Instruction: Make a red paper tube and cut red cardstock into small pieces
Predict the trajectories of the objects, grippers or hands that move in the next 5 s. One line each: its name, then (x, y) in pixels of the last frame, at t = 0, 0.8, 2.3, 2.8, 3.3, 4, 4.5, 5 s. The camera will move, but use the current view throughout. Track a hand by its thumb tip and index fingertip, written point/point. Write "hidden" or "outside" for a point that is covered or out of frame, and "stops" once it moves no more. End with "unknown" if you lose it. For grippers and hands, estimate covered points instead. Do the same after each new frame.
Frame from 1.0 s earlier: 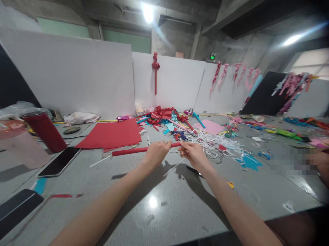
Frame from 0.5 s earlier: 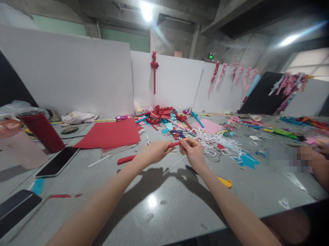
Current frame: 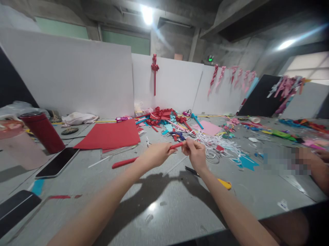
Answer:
red paper tube: (149, 154) (154, 156) (151, 155) (148, 151) (145, 152) (155, 170) (161, 184) (162, 185)
left hand: (176, 150)/(170, 154) (177, 151)/(168, 159) (176, 149)/(170, 155) (174, 151)/(166, 150) (173, 153)/(168, 150) (183, 153)/(173, 160) (181, 154)/(174, 165) (182, 153)/(176, 164)
right hand: (187, 139)/(183, 147) (179, 143)/(177, 146) (190, 137)/(186, 147) (190, 140)/(184, 154) (188, 138)/(182, 153) (198, 151)/(184, 160) (204, 151)/(189, 160) (202, 138)/(192, 146)

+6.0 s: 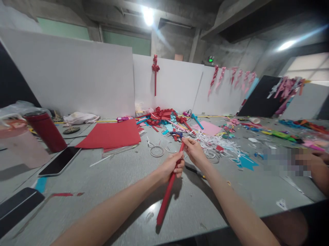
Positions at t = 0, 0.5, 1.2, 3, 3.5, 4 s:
red paper tube: (173, 178) (157, 156) (152, 139) hidden (151, 131) (149, 131)
left hand: (186, 151)/(185, 159) (150, 135)/(154, 142) (159, 133)/(158, 143) unknown
right hand: (184, 138)/(185, 144) (169, 148)/(165, 161) (160, 156)/(163, 163) (191, 148)/(188, 161) (188, 149)/(183, 161) (166, 162)/(170, 170)

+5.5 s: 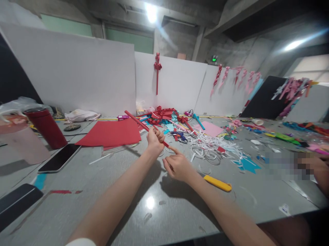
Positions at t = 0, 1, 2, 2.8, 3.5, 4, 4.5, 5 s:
red paper tube: (147, 129) (152, 126) (150, 128) (153, 129) (156, 124) (168, 155) (169, 160) (164, 160)
left hand: (157, 127)/(153, 134) (159, 123)/(155, 133) (159, 126)/(155, 135) (159, 125)/(159, 134) (156, 122)/(161, 135) (167, 156)/(157, 168) (166, 160)/(162, 172) (171, 161)/(168, 167)
right hand: (165, 161)/(167, 168) (184, 144)/(183, 152) (175, 149)/(172, 163) (168, 152)/(168, 149) (167, 156)/(164, 154) (186, 138)/(180, 137) (186, 143)/(182, 145) (175, 155)/(174, 155)

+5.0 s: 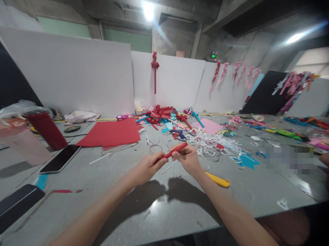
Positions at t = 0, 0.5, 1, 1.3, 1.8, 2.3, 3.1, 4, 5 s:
red paper tube: (161, 159) (149, 160) (143, 161) (142, 161) (144, 161) (150, 164) (150, 164) (139, 162) (156, 168)
left hand: (168, 159)/(166, 165) (162, 159)/(162, 159) (157, 159)/(158, 157) (156, 160)/(157, 158) (157, 160)/(159, 159) (163, 161)/(160, 166) (162, 161)/(158, 167) (151, 161)/(155, 159) (167, 164)/(160, 173)
right hand: (172, 153)/(171, 153) (178, 147)/(180, 142) (194, 134)/(193, 146) (191, 135)/(189, 148) (188, 139)/(185, 153) (198, 148)/(192, 164) (200, 143)/(195, 157) (184, 140)/(182, 153) (194, 151)/(186, 165)

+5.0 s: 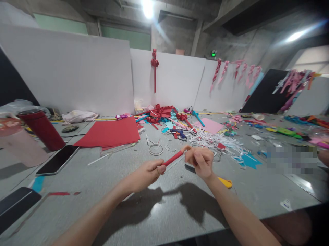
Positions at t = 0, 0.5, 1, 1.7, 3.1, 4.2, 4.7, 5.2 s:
red paper tube: (157, 170) (154, 180) (155, 189) (176, 156) (168, 139) (135, 136) (150, 146) (144, 152)
left hand: (168, 165)/(161, 175) (166, 163)/(163, 174) (168, 167)/(169, 176) (165, 168)/(168, 172) (144, 144)/(140, 147) (125, 114)/(131, 127) (161, 151)/(155, 146) (156, 158)/(151, 156)
right hand: (196, 152)/(189, 166) (182, 141)/(173, 141) (177, 146)/(173, 149) (203, 128)/(203, 133) (197, 131)/(196, 135) (160, 158)/(160, 159) (181, 148)/(178, 148) (187, 160)/(177, 165)

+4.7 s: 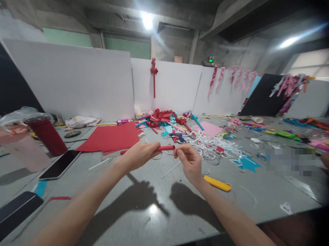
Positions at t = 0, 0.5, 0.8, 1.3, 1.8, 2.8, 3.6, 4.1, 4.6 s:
red paper tube: (149, 150) (143, 156) (141, 155) (137, 156) (134, 154) (133, 158) (141, 169) (147, 177) (145, 144)
left hand: (159, 154)/(154, 149) (155, 161)/(150, 159) (154, 158)/(148, 160) (150, 158)/(147, 159) (144, 157)/(148, 157) (153, 159)/(151, 159) (166, 157)/(162, 165) (171, 154)/(172, 159) (153, 147)/(153, 143)
right hand: (178, 151)/(176, 151) (183, 162)/(174, 167) (178, 162)/(170, 167) (166, 170)/(163, 174) (167, 154)/(166, 164) (171, 158)/(170, 168) (172, 150)/(169, 148) (173, 146)/(174, 150) (174, 145)/(176, 149)

